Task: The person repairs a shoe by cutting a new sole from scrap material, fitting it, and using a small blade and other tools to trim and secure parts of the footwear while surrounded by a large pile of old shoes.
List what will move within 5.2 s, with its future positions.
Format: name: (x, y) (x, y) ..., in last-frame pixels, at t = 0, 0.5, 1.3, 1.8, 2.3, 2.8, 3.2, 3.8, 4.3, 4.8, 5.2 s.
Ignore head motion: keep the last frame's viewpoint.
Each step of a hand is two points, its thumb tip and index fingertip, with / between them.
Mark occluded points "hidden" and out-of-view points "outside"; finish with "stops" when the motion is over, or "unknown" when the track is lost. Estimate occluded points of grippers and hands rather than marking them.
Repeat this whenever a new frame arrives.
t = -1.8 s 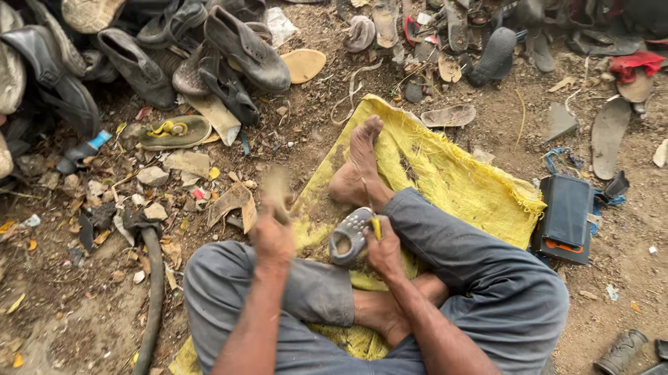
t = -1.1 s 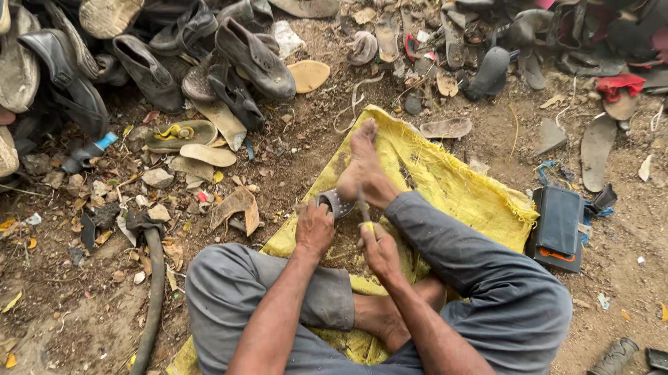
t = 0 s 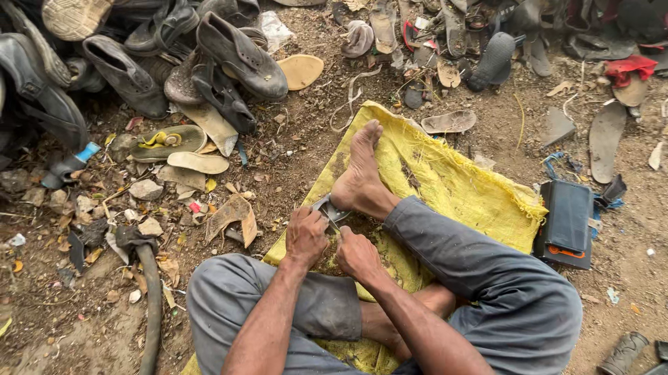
yellow-handled knife: (335, 226) (334, 228) (332, 252) (378, 247) (374, 251) (366, 278) (379, 259) (374, 250) (358, 243) (364, 257) (374, 244)
small grey perforated clog: (329, 210) (329, 205) (333, 212) (358, 217) (359, 215) (371, 219) (362, 221) (362, 209) (356, 209) (324, 201) (351, 215)
left hand: (322, 223)/(324, 225) (325, 216)/(323, 213) (323, 227)/(327, 219) (376, 238)/(372, 232) (378, 230)/(378, 227) (378, 215)/(375, 212) (362, 229)/(364, 230) (363, 217)/(362, 214) (358, 213)/(357, 215) (336, 199)/(337, 203) (360, 229)/(346, 209)
right hand: (339, 237)/(344, 239) (337, 241)/(337, 252) (336, 256)/(329, 263) (380, 248)/(377, 257) (374, 258)/(375, 266) (366, 278)/(368, 282) (383, 264)/(381, 272) (373, 250)/(374, 254) (357, 247)/(359, 248) (365, 265)/(367, 264) (375, 250)/(375, 245)

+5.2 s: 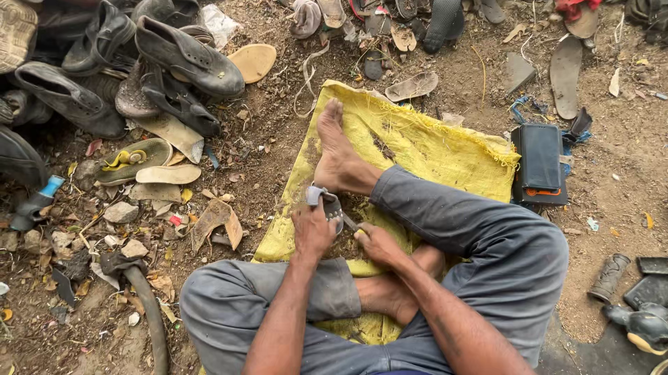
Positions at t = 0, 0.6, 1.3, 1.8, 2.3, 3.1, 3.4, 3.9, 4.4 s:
yellow-handled knife: (355, 229) (348, 224) (340, 245) (338, 258) (342, 224) (334, 238) (331, 244) (354, 232) (339, 206)
small grey perforated clog: (326, 205) (321, 203) (323, 205) (310, 208) (297, 209) (289, 221) (288, 228) (220, 241) (316, 251)
left hand: (338, 217)/(320, 200) (337, 214)/(337, 201) (332, 207)/(329, 196) (310, 199)/(303, 193) (312, 211)/(283, 197) (299, 217)/(279, 213) (293, 227)/(273, 227) (217, 244)/(193, 251) (306, 226)/(296, 229)
right hand: (357, 234)/(357, 230) (350, 230)/(353, 233) (342, 253)/(346, 253) (339, 269)/(341, 271) (347, 226)/(340, 213) (313, 228)/(315, 227) (347, 260)/(329, 236) (374, 251)/(364, 230) (336, 225)/(343, 220)

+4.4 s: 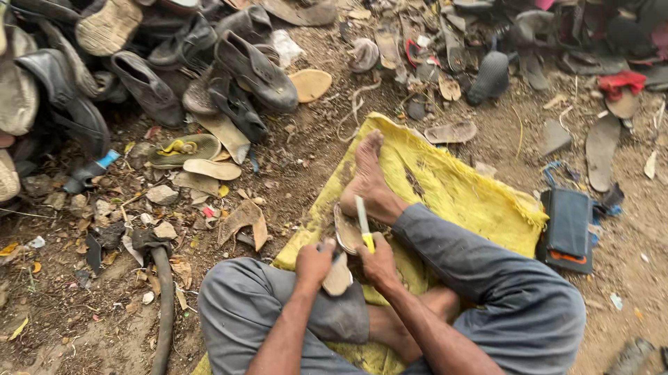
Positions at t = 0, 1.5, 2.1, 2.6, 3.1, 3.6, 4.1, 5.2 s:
yellow-handled knife: (364, 227) (373, 50) (299, 215) (356, 221) (339, 242) (343, 244) (340, 238) (394, 230)
olive flip-flop with yellow straps: (185, 151) (185, 151) (185, 151) (185, 151) (185, 151) (181, 153) (171, 177) (342, 226)
tan shoe sole: (310, 84) (310, 84) (302, 176) hidden hidden hidden hidden hidden
left hand: (330, 240)/(319, 242) (305, 178)/(290, 169) (292, 173)/(302, 171) (147, 293)/(150, 289) (187, 170)/(185, 166) (152, 164)/(153, 161) (173, 185)/(167, 179) (333, 258)/(339, 259)
right hand: (359, 245)/(366, 242) (366, 61)/(368, 52) (305, 216)/(305, 213) (351, 233)/(356, 237) (338, 248)/(340, 238) (343, 248)/(345, 241) (341, 247)/(343, 237) (383, 243)/(380, 243)

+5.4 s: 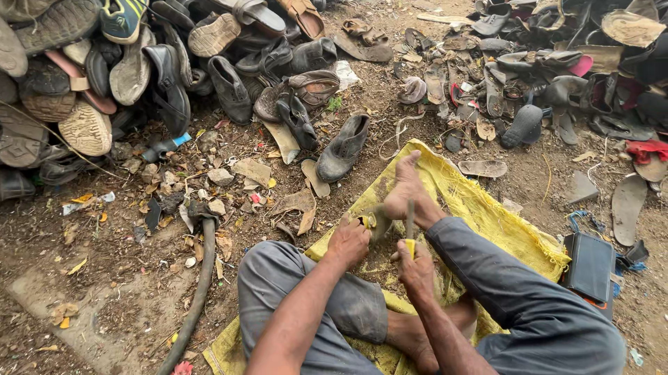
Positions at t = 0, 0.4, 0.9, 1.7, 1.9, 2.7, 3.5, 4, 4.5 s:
yellow-handled knife: (410, 235) (380, 238) (376, 230) (363, 235) (364, 238) (358, 242) (396, 248) (390, 253) (383, 254)
olive flip-flop with yellow straps: (372, 226) (357, 229) (357, 223) (360, 219) (358, 219) (355, 217) (365, 226) (369, 227) (370, 228)
left hand: (362, 239)/(363, 237) (356, 236)/(359, 242) (357, 236)/(360, 238) (357, 235)/(357, 237) (358, 228)/(356, 232) (348, 225)/(350, 224) (382, 238)/(379, 240) (375, 233)/(369, 233) (373, 232)/(368, 232)
right hand: (401, 245)/(397, 252) (386, 252)/(391, 248) (381, 241)/(387, 243) (366, 241)/(373, 245) (367, 247)/(373, 252) (361, 267)/(365, 268) (402, 259)/(398, 269) (394, 261)/(396, 265) (386, 262)/(387, 266)

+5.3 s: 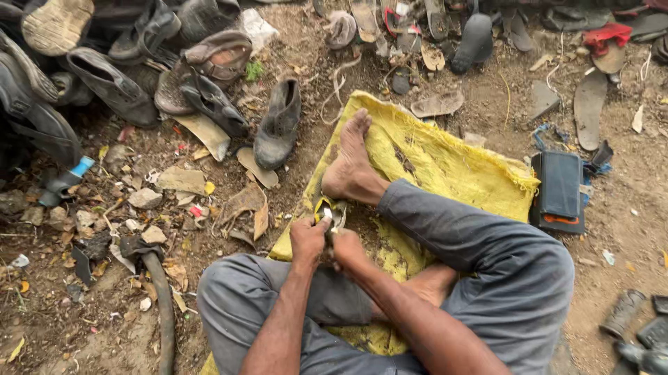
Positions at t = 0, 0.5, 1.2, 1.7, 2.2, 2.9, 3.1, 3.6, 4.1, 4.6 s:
yellow-handled knife: (331, 224) (323, 234) (374, 230) (386, 223) (373, 228) (364, 237) (356, 229) (347, 235) (352, 256) (367, 235)
olive flip-flop with yellow straps: (329, 215) (325, 210) (341, 220) (328, 233) (325, 221) (323, 227) (325, 228) (326, 222) (326, 223) (330, 210)
left hand: (328, 216)/(321, 229) (312, 202)/(311, 201) (336, 228)/(337, 229) (362, 215)/(353, 210) (349, 210)/(346, 209) (344, 212)/(341, 213) (342, 215)/(341, 216) (334, 211)/(331, 211) (322, 209)/(315, 207) (355, 224)/(338, 213)
right hand: (332, 234)/(329, 245) (318, 246)/(321, 247) (375, 243)/(373, 254) (386, 235)/(382, 244) (378, 236)/(380, 238) (367, 243)/(372, 244) (357, 234)/(361, 238) (347, 245)/(354, 248) (356, 270)/(359, 268) (371, 242)/(373, 245)

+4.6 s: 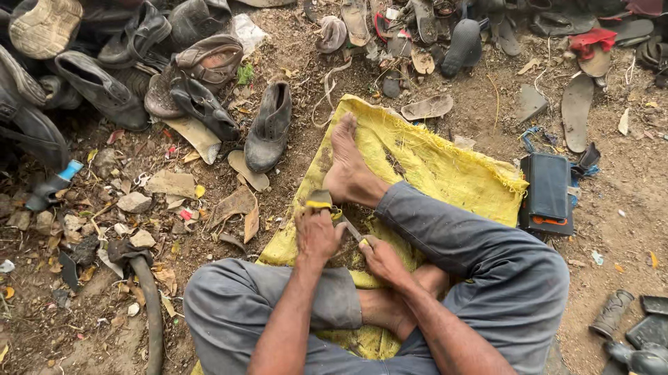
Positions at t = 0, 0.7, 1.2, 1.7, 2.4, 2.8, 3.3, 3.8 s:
yellow-handled knife: (357, 236) (349, 248) (347, 256) (351, 251) (354, 288) (348, 284) (350, 223) (333, 207)
olive flip-flop with yellow straps: (319, 211) (315, 214) (316, 215) (322, 222) (325, 220) (325, 226) (329, 226) (319, 221)
left hand: (344, 226)/(327, 215) (333, 216)/(328, 214) (333, 215)/(323, 205) (331, 215)/(321, 205) (320, 210)/(320, 201) (310, 209)/(310, 200) (328, 208)/(309, 205) (296, 208)/(298, 200)
right hand: (361, 244)/(362, 246) (352, 255)/(356, 256) (349, 259)/(348, 255) (348, 258)/(351, 254) (349, 293)/(357, 290) (345, 292)/(348, 289) (358, 237)/(357, 221) (344, 227)/(337, 204)

